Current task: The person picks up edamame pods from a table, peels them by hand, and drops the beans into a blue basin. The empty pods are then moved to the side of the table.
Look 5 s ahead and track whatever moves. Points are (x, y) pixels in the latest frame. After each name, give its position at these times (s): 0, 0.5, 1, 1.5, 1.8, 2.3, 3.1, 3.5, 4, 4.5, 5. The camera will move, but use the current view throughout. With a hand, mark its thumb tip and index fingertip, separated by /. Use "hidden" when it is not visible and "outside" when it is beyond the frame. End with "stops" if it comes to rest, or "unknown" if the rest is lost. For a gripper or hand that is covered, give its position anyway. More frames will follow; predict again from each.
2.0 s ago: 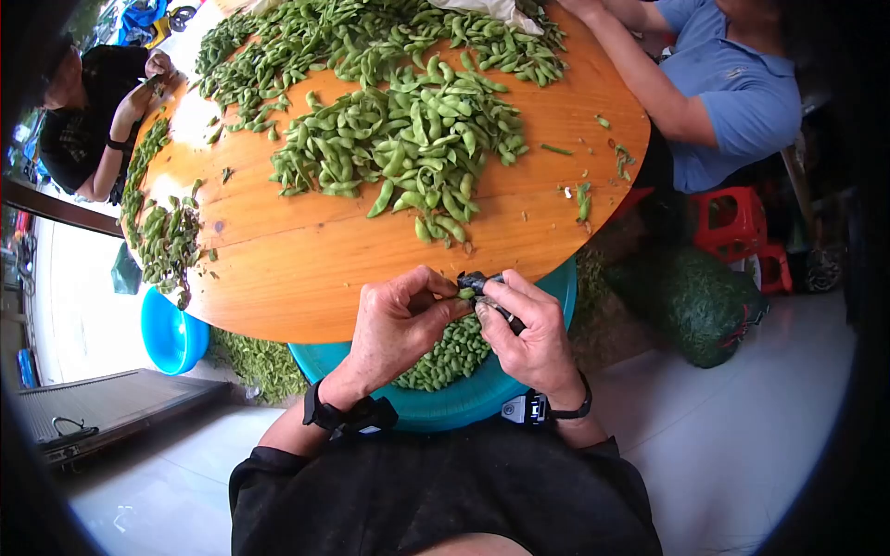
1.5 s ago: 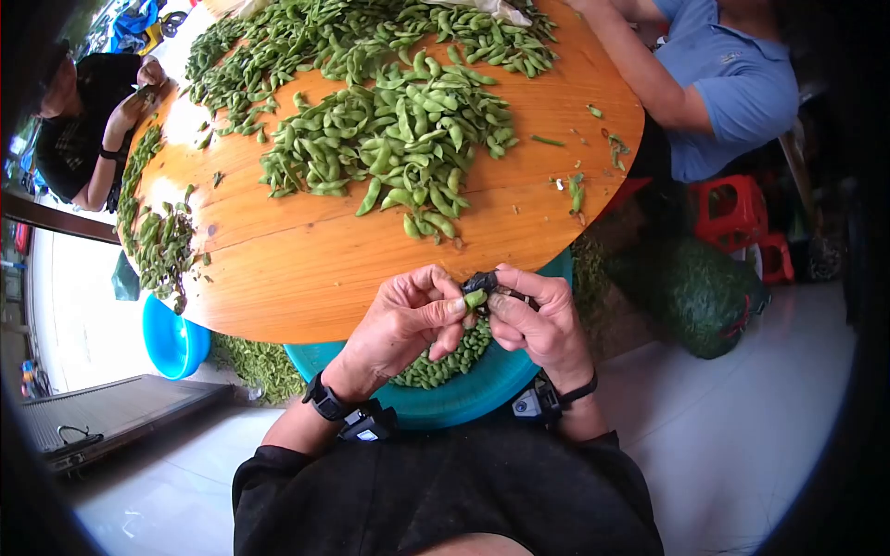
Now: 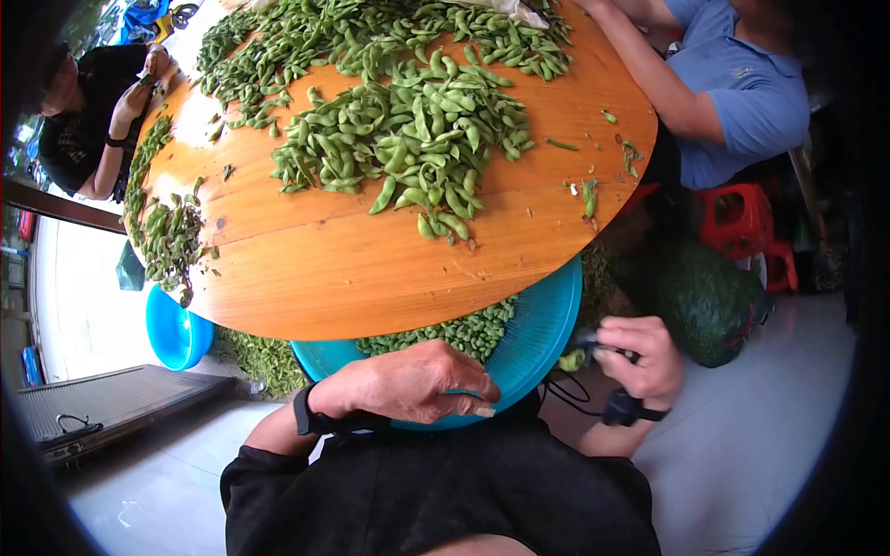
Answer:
yellow-green edamame pod: hidden hidden (458, 271) (467, 263) (468, 266) (462, 251) (505, 257) (481, 267) (495, 261) (498, 268) (474, 284)
left hand: (482, 390)/(501, 386) (403, 239)/(418, 215) (449, 283)/(444, 275) (454, 273)/(444, 265) (458, 270)/(445, 256) (463, 255)/(454, 232) (493, 286)/(506, 286) (487, 289)/(494, 288) (490, 286)/(485, 290) (499, 288)/(481, 285) (502, 298)/(498, 285)
right hand: (606, 347)/(602, 338) (578, 310)/(573, 297) (480, 295)/(471, 276) (484, 275)/(471, 260) (487, 269)/(471, 259) (477, 259)/(469, 244) (527, 262)/(511, 248) (519, 272)/(499, 257) (512, 290)/(493, 271) (519, 285)/(501, 276) (501, 308)/(498, 292)

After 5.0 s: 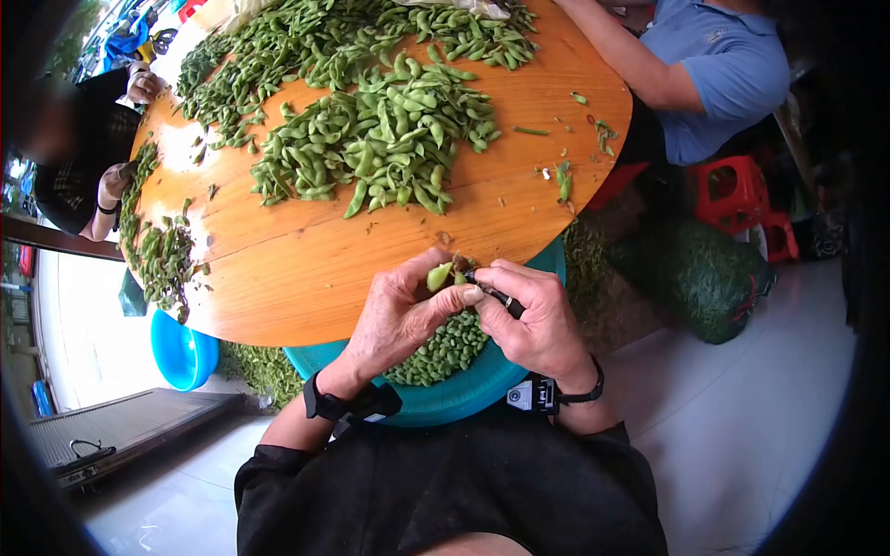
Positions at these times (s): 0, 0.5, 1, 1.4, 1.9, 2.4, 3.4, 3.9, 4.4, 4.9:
yellow-green edamame pod: (445, 275) (421, 264) (427, 265) (442, 272) (437, 284) (464, 282) hidden hidden hidden hidden
short green edamame pod: hidden hidden hidden hidden hidden hidden hidden (473, 281) (457, 289) (443, 295)
left hand: (473, 287)/(471, 275) (431, 272)/(456, 257) (429, 277)/(446, 255) (431, 272)/(448, 286) (446, 288)/(457, 307) (451, 286)/(467, 306) (472, 291)/(475, 272) (467, 293)/(455, 274) (454, 294)/(449, 270) (429, 299)/(438, 266)
right hand: (475, 297)/(470, 282) (453, 296)/(450, 275) (460, 288)/(457, 266) (467, 287)/(457, 280) (465, 290)/(463, 269) (476, 281)/(463, 265) (571, 287)/(568, 269) (491, 296)/(482, 276) (472, 294)/(461, 281) (459, 299)/(455, 282)

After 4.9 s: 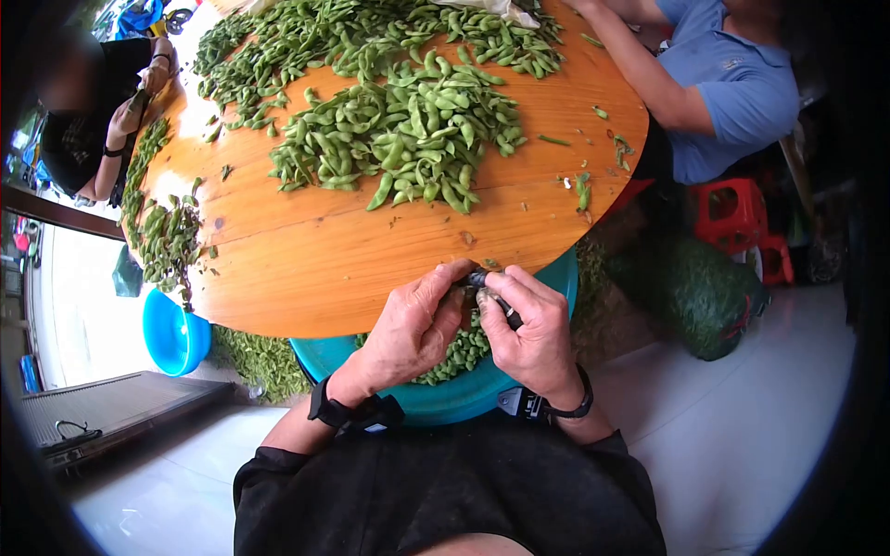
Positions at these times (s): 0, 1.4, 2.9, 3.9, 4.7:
short green edamame pod: (469, 293) (622, 290) hidden hidden hidden
green edamame pod: hidden hidden hidden (427, 238) (447, 232)
left hand: (455, 296)/(465, 264) (424, 316)/(387, 224) (480, 185)/(500, 172) (418, 236)/(417, 229) (437, 251)/(433, 235)
right hand: (485, 298)/(482, 281) (634, 297)/(634, 287) (417, 269)/(405, 256) (480, 241)/(466, 224) (471, 258)/(455, 247)

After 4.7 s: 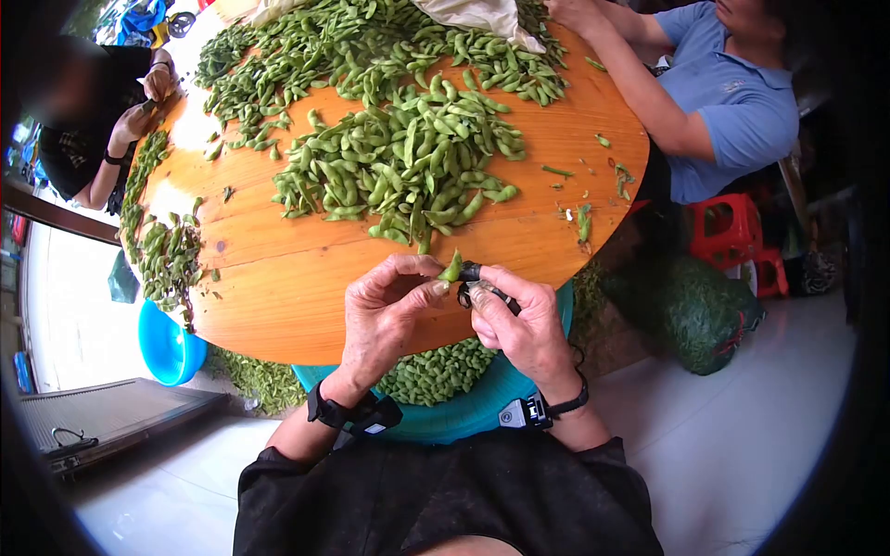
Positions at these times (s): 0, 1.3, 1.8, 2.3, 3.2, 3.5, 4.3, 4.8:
green edamame pod: (452, 268) (465, 281) (467, 284) (456, 288) (448, 308) (461, 316) (615, 303) hidden
left hand: (442, 288)/(439, 271) (454, 293)/(456, 307) (469, 296)/(462, 304) (448, 281)/(461, 277) (447, 292)/(456, 291) (452, 298)/(465, 298) (423, 246)/(446, 224) (459, 265)/(459, 245)
right hand: (475, 295)/(459, 283) (478, 298)/(470, 282) (486, 294)/(480, 278) (486, 294)/(482, 267) (465, 325)/(461, 303) (469, 322)/(464, 293) (623, 303)/(628, 293) (546, 316)/(535, 291)

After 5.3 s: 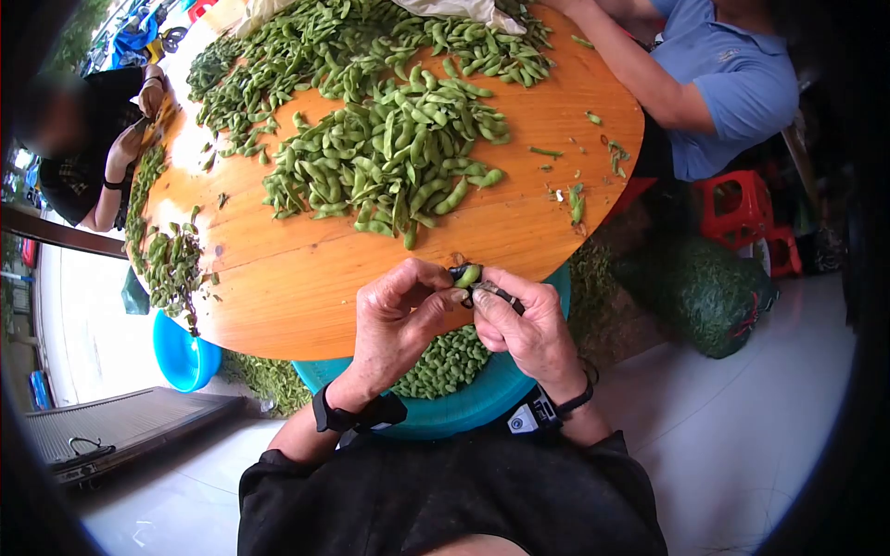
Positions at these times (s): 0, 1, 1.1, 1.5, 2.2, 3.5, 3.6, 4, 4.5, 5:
green edamame pod: (467, 277) (460, 292) (456, 287) (446, 288) hidden hidden hidden hidden hidden hidden
green edamame pod: hidden hidden hidden hidden hidden (476, 298) (480, 300) (469, 297) (460, 283) (619, 270)
left hand: (456, 294)/(449, 285) (454, 289)/(473, 279) (452, 286)/(476, 275) (451, 289)/(469, 261) (413, 226)/(428, 211) (460, 312)/(452, 298) (465, 310)/(465, 292) (474, 310)/(467, 288) (459, 293)/(479, 277) (457, 318)/(463, 297)
right hand: (478, 296)/(456, 278) (478, 303)/(473, 285) (477, 302)/(475, 282) (467, 305)/(464, 285) (632, 299)/(634, 279) (494, 304)/(477, 302) (498, 311)/(484, 314) (493, 315)/(486, 296) (477, 308)/(475, 284) (629, 288)/(628, 271)

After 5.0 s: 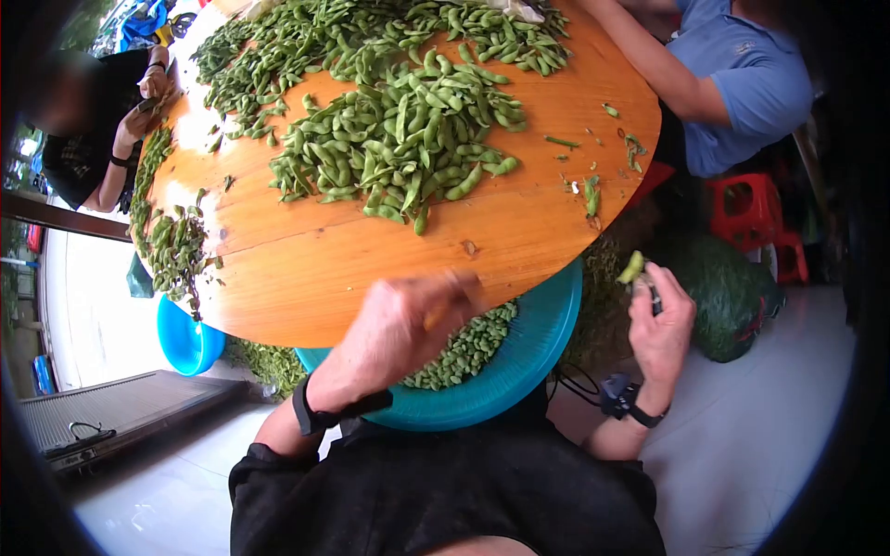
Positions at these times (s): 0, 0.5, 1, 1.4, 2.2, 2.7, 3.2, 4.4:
green edamame pod: (420, 220) (446, 246) (474, 274) (477, 273) (468, 294) (561, 288) hidden hidden
left hand: (467, 310)/(474, 288) (406, 240)/(410, 209) (455, 280)/(447, 277) (455, 280)/(447, 274) (472, 316)/(470, 266) (467, 325)/(488, 279) (418, 205)/(422, 186) (466, 320)/(476, 327)
right hand: (642, 286)/(642, 269) (579, 288)/(575, 267) (488, 294)/(466, 278) (489, 297)/(469, 283) (490, 306)/(484, 285) (577, 297)/(574, 279) (607, 313)/(604, 292) (513, 307)/(492, 297)

